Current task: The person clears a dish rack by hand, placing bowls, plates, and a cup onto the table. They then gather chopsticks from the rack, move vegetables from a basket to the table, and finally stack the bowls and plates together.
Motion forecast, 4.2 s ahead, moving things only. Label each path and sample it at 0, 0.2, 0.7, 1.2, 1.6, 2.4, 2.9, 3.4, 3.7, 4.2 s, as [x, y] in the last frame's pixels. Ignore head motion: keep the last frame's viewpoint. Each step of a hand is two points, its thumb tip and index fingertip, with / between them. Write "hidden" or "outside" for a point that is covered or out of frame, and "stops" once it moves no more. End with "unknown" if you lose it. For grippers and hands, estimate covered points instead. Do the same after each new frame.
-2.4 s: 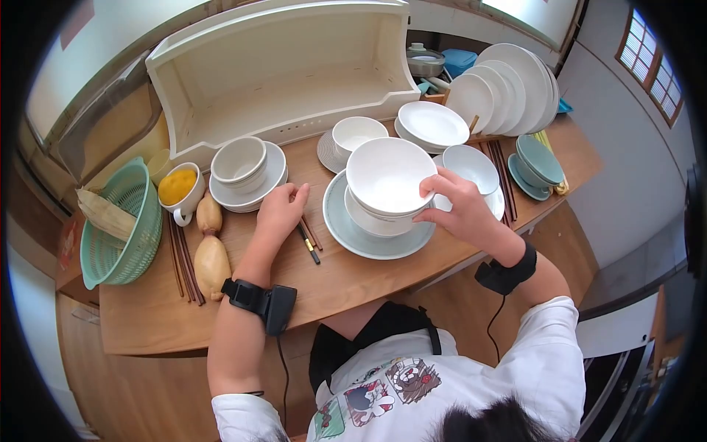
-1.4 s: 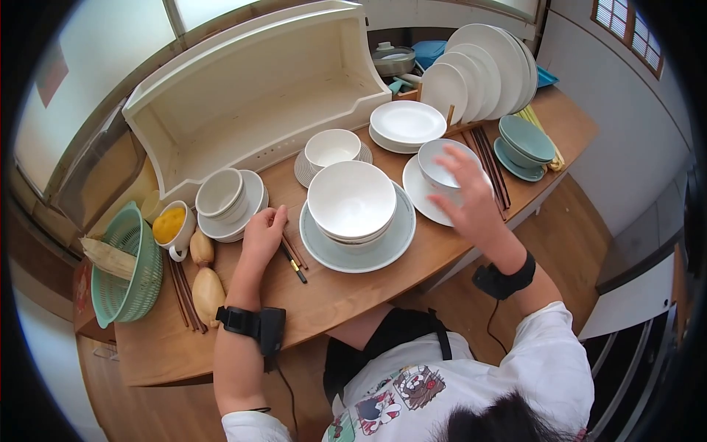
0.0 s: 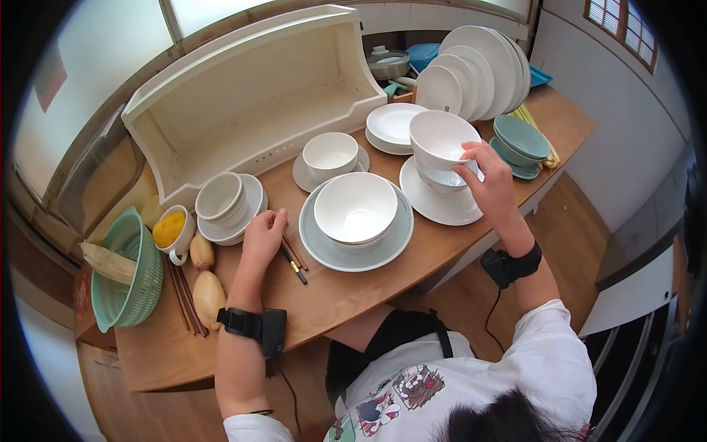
white bowl: [443, 138] [445, 154] stops
left hand: [284, 211]/[280, 223] [284, 211]/[280, 224] [283, 211]/[279, 224] [285, 210]/[282, 221] [286, 210]/[282, 220] [286, 210]/[282, 221] [286, 211]/[282, 222] [301, 211]/[301, 219] [307, 214]/[310, 221] [307, 213]/[312, 222]
right hand: [457, 169]/[466, 159] [458, 178]/[468, 169] [457, 178]/[465, 156] [436, 408]/[457, 360] outside/[507, 406] [476, 422]/[499, 388] [424, 203]/[434, 202] [475, 188]/[481, 182] [491, 191]/[501, 183] [492, 206]/[498, 179]

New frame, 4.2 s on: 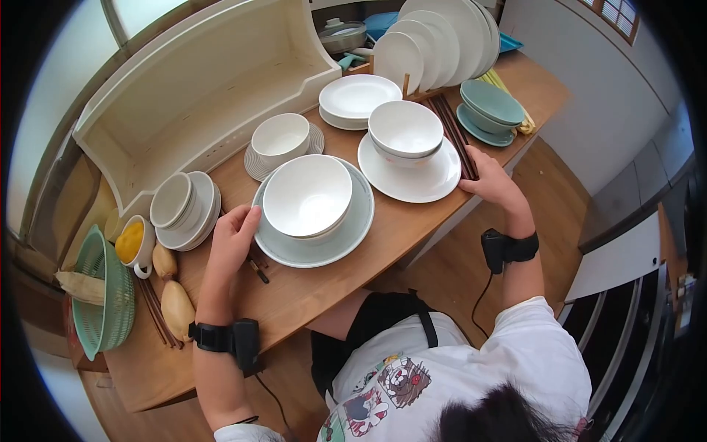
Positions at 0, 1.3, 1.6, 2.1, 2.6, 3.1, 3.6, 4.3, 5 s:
right hand: [464, 178]/[469, 148] [462, 149]/[465, 139] [464, 147]/[465, 140] [461, 150]/[463, 141] [461, 150]/[465, 146] [461, 151]/[465, 138] [463, 178]/[470, 133] [469, 167]/[475, 127] [533, 309]/[559, 32]

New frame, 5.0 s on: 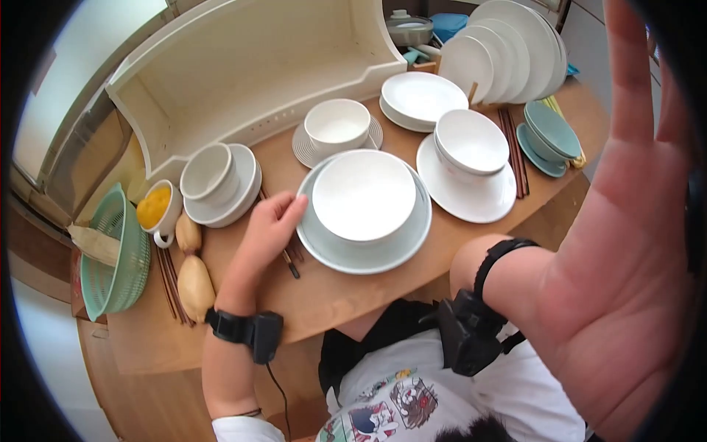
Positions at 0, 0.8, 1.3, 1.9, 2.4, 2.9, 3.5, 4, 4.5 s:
white bowl: [472, 141] [472, 141] [472, 141] [472, 141] [472, 141] [472, 141] [472, 141] [469, 143] [449, 147]
pale bowl with pink pattern: [461, 172] [461, 172] [461, 172] [461, 172] [461, 172] [461, 172] [461, 172] [460, 175] [440, 182]
left hand: [303, 198]/[306, 208] [306, 198]/[310, 209] [306, 197]/[309, 212] [303, 198]/[307, 212] [304, 201]/[307, 212] [303, 210]/[309, 194] [285, 206]/[288, 184] stops

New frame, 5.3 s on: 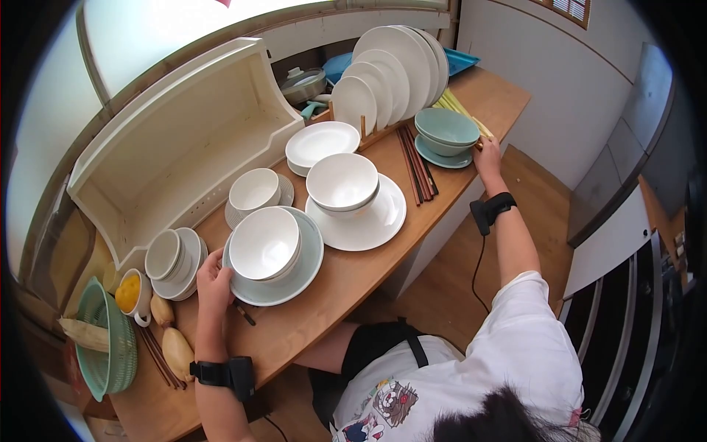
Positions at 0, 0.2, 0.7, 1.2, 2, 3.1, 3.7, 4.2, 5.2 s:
large white bowl: [264, 243] [264, 243] [264, 243] [264, 243] [264, 243] [257, 245] [251, 254] stops
pale yellow vegetable stalk: [483, 128] [484, 127] [497, 127] [501, 126] [463, 106] hidden [457, 112] stops
left hand: [228, 267]/[229, 247] [230, 266]/[231, 247] [230, 266]/[231, 247] [230, 265]/[233, 245] [230, 262]/[236, 248] [223, 270]/[225, 251] [222, 260]/[235, 258] [211, 254]/[229, 256] [212, 252]/[229, 257]
right hand: [475, 146]/[479, 134] [478, 141]/[478, 134] [488, 140]/[493, 128] [511, 135]/[530, 138] [474, 120]/[478, 120] [244, 230]/[240, 212] [249, 242]/[242, 219] [252, 237]/[254, 214] unknown

